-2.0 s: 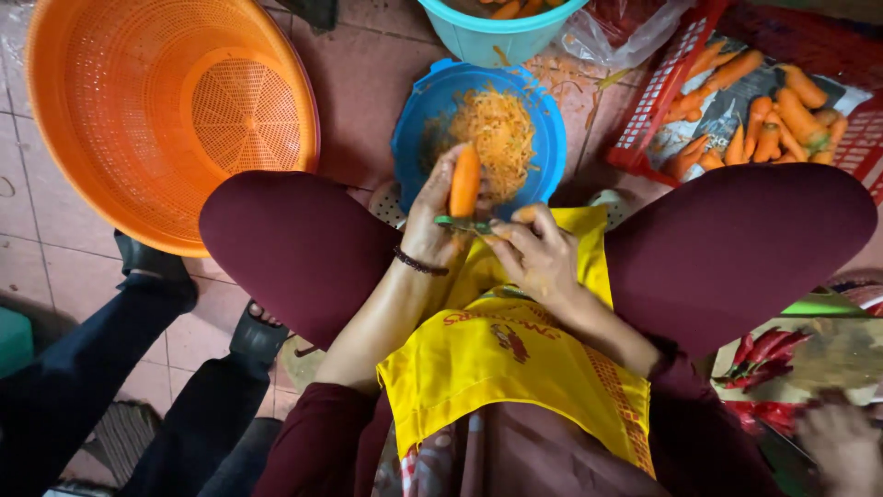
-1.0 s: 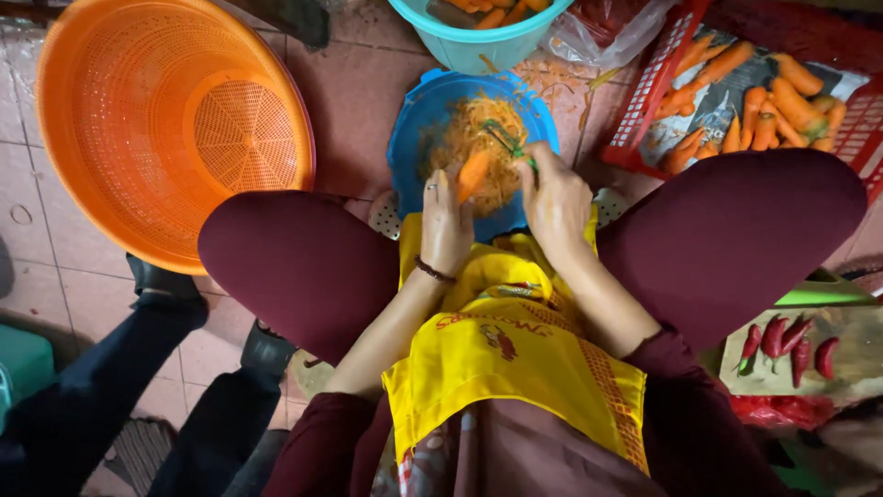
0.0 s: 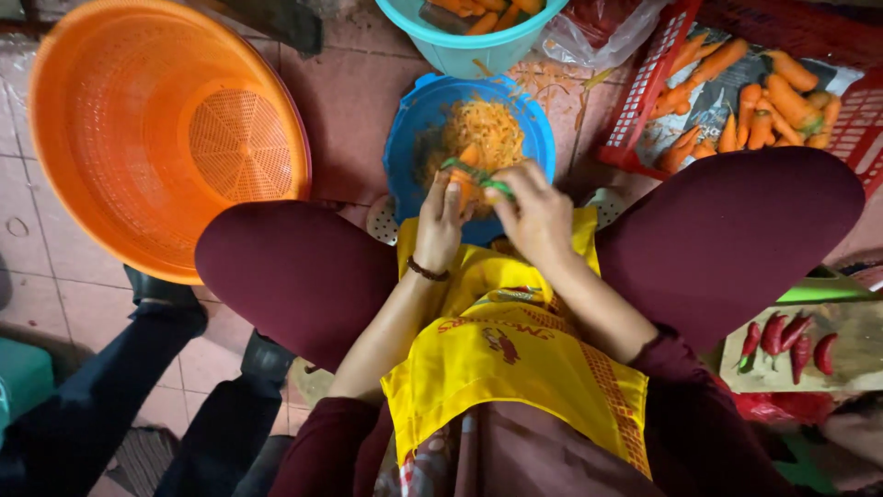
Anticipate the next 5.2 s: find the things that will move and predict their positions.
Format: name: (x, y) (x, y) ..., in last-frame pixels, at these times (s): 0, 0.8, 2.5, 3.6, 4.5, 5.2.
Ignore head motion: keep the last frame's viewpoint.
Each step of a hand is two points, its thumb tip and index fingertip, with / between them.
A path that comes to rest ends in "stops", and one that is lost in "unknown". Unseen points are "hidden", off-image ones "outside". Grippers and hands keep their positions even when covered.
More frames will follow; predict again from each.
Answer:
green vegetable peeler: (479, 178) (495, 157) (779, 169) (729, 125) (487, 176) (491, 164)
thick carrot with green stem end: (792, 104) (792, 104) (792, 104) (756, 92) (452, 198) (459, 197)
left hand: (457, 188)/(454, 169) (433, 183)/(442, 187) (475, 192)/(468, 168) (471, 199)/(484, 154) (444, 197)/(450, 183) (440, 192)/(452, 185)
right hand: (495, 184)/(499, 177) (506, 182)/(508, 173) (759, 171)/(753, 175) (716, 93)/(713, 113) (487, 194)/(500, 171) (499, 185)/(505, 169)

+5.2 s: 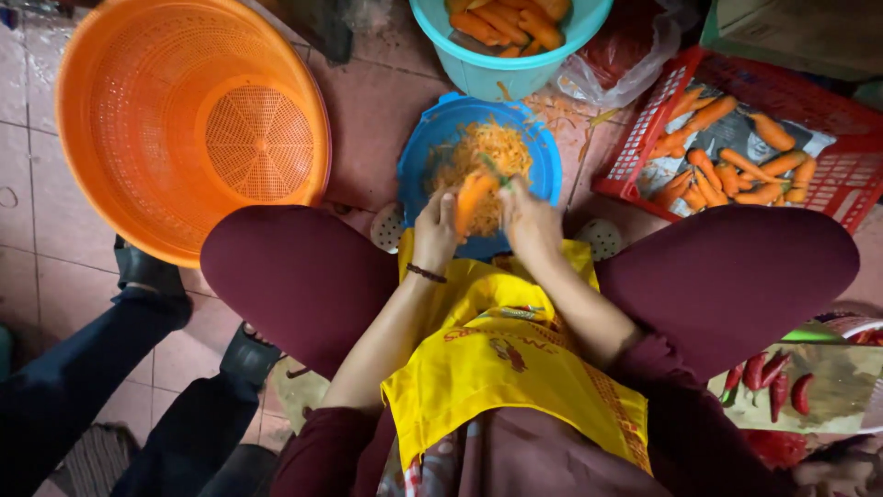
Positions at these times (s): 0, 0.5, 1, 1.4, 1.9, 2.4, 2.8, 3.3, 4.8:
green vegetable peeler: (498, 175) (475, 197) (511, 167) (479, 196) (510, 168) (518, 167) (502, 181) (503, 172) (512, 168)
left hand: (447, 197)/(457, 192) (446, 190)/(456, 187) (458, 202)/(459, 194) (462, 201)/(463, 192) (460, 200)/(466, 192) (465, 203)/(468, 185) (471, 217)/(464, 187) (467, 211)/(467, 188) (463, 202)/(470, 208)
right hand: (504, 195)/(510, 181) (491, 208)/(499, 209) (509, 193)/(515, 190) (498, 204)/(503, 210) (512, 192)/(517, 192) (515, 191)/(520, 186) (506, 198)/(511, 183) (503, 192)/(509, 194) (510, 196)/(516, 187)

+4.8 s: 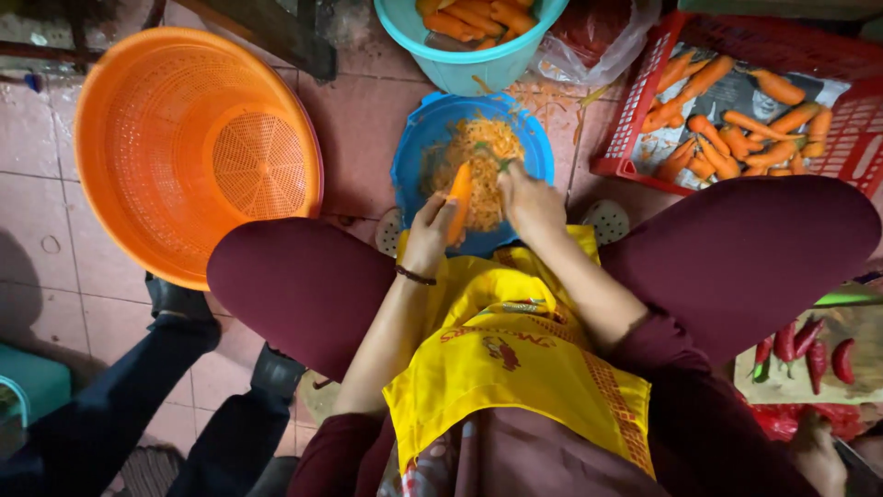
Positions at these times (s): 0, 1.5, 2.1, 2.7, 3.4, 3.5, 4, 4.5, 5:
green vegetable peeler: (497, 160) (492, 172) (482, 168) (487, 169) (478, 170) (471, 171) (499, 155) (450, 194) (441, 220)
thick carrot with green stem end: (459, 197) (458, 188) (463, 192) (466, 196) (457, 192) (459, 192) (478, 217) (435, 205) (436, 206)
left hand: (450, 200)/(459, 205) (466, 204)/(450, 179) (454, 192)/(451, 182) (448, 196)/(454, 189) (450, 195)/(448, 179) (454, 196)/(448, 179) (455, 209)/(462, 207) (407, 178)/(412, 165) (415, 176)/(426, 168)
right hand: (498, 189)/(504, 179) (503, 189)/(504, 180) (501, 182)/(502, 180) (501, 186)/(501, 182) (491, 187)/(496, 182) (486, 190)/(489, 181) (493, 173)/(500, 178) (468, 211)/(468, 201) (465, 223)/(466, 216)

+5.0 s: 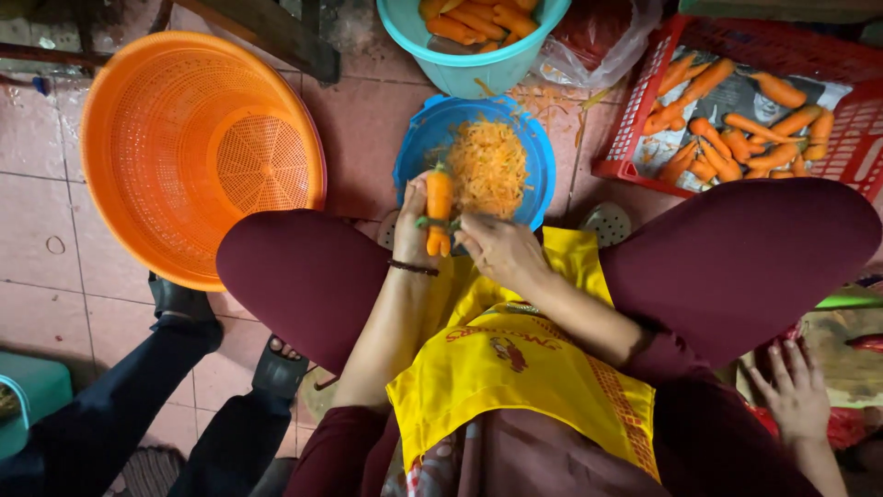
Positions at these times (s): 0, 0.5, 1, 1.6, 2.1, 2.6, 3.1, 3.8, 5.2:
green vegetable peeler: (444, 225) (470, 181) (482, 173) (463, 199) (491, 165) (458, 214) (469, 201) (502, 165) (472, 196)
thick carrot with green stem end: (439, 211) (450, 224) (453, 217) (449, 215) (460, 220) (445, 204) (451, 214) (472, 218) (452, 201)
left hand: (418, 181)/(430, 174) (439, 189)/(452, 179) (435, 187)/(447, 179) (436, 186)/(445, 175) (447, 186)/(455, 175) (427, 180)/(441, 171) (433, 187)/(442, 174) (459, 198)/(467, 198) (425, 210)/(446, 204)
right hand: (468, 228)/(469, 221) (481, 194)/(487, 194) (481, 189)/(497, 196) (473, 209)/(486, 218) (495, 187)/(511, 197) (476, 216)/(489, 223) (477, 209)/(489, 216) (476, 188)/(486, 187) (486, 209)/(495, 206)

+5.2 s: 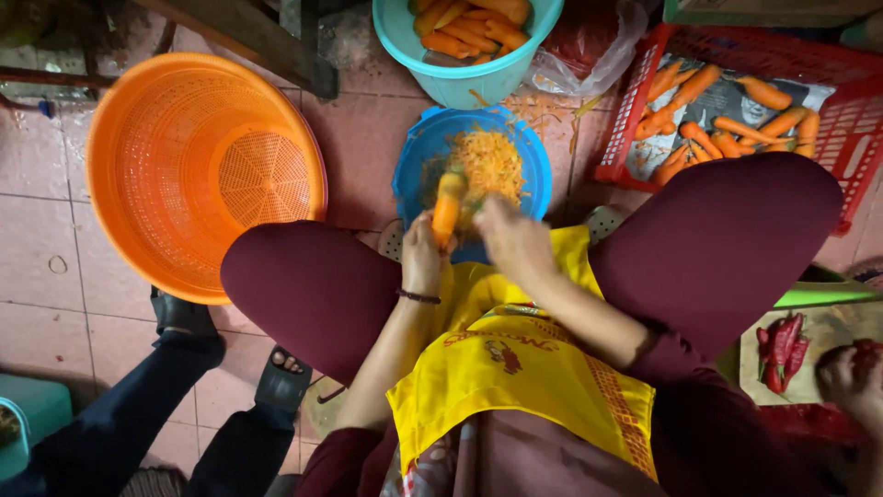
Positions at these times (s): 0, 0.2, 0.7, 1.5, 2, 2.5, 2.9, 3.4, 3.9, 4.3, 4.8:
green vegetable peeler: (466, 204) (471, 188) (490, 173) (459, 215) (458, 200) (491, 157) (477, 164) (445, 229) (454, 203) (489, 153) (462, 188)
right hand: (481, 217)/(489, 214) (481, 206)/(489, 205) (492, 193)/(498, 191) (472, 219)/(476, 205) (473, 216)/(475, 210) (497, 184)/(501, 183) (484, 193)/(489, 186) (462, 240)/(469, 229) (465, 214)/(468, 211) (480, 171)/(483, 172) (469, 205)/(474, 197)

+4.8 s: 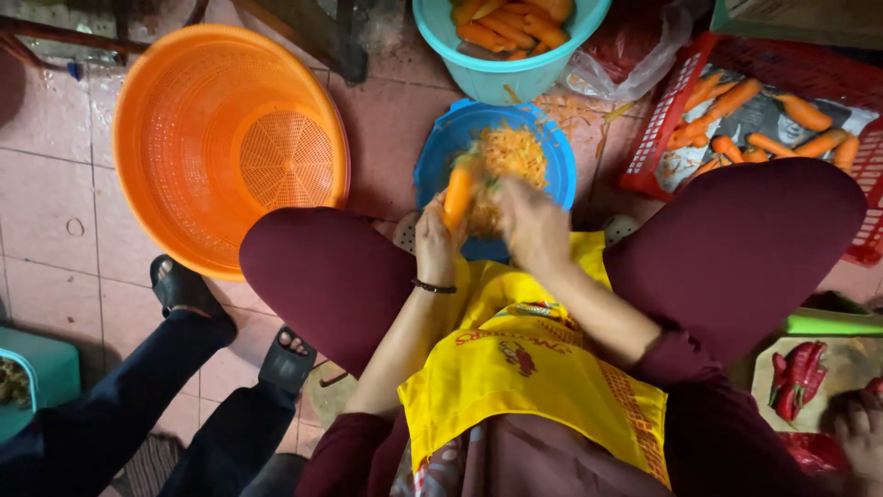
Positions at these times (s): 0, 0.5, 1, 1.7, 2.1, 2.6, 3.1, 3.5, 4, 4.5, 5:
green vegetable peeler: (488, 181) (453, 214) (499, 168) (482, 173) (496, 157) (464, 206) (474, 188) (482, 168) (509, 152) (475, 193) (493, 184)
thick carrot with green stem end: (459, 193) (456, 194) (464, 201) (459, 195) (467, 197) (456, 189) (455, 192) (461, 199) (489, 210) (465, 206) (457, 207)
left hand: (437, 205)/(450, 193) (429, 206)/(442, 198) (437, 207)/(457, 207) (428, 202)/(456, 199) (434, 209)/(457, 192) (428, 209)/(452, 195) (420, 202)/(447, 214) (430, 199)/(448, 216) (454, 210)/(471, 228) (479, 227)/(457, 196) (478, 219)/(454, 196)
right hand: (494, 198)/(499, 191) (474, 215)/(480, 215) (505, 187)/(504, 182) (492, 202)/(494, 195) (507, 183)/(507, 172) (484, 216)/(489, 213) (483, 209)/(489, 205) (492, 194)/(495, 193) (520, 163)/(510, 172) (488, 211)/(500, 212) (498, 196)/(508, 196)

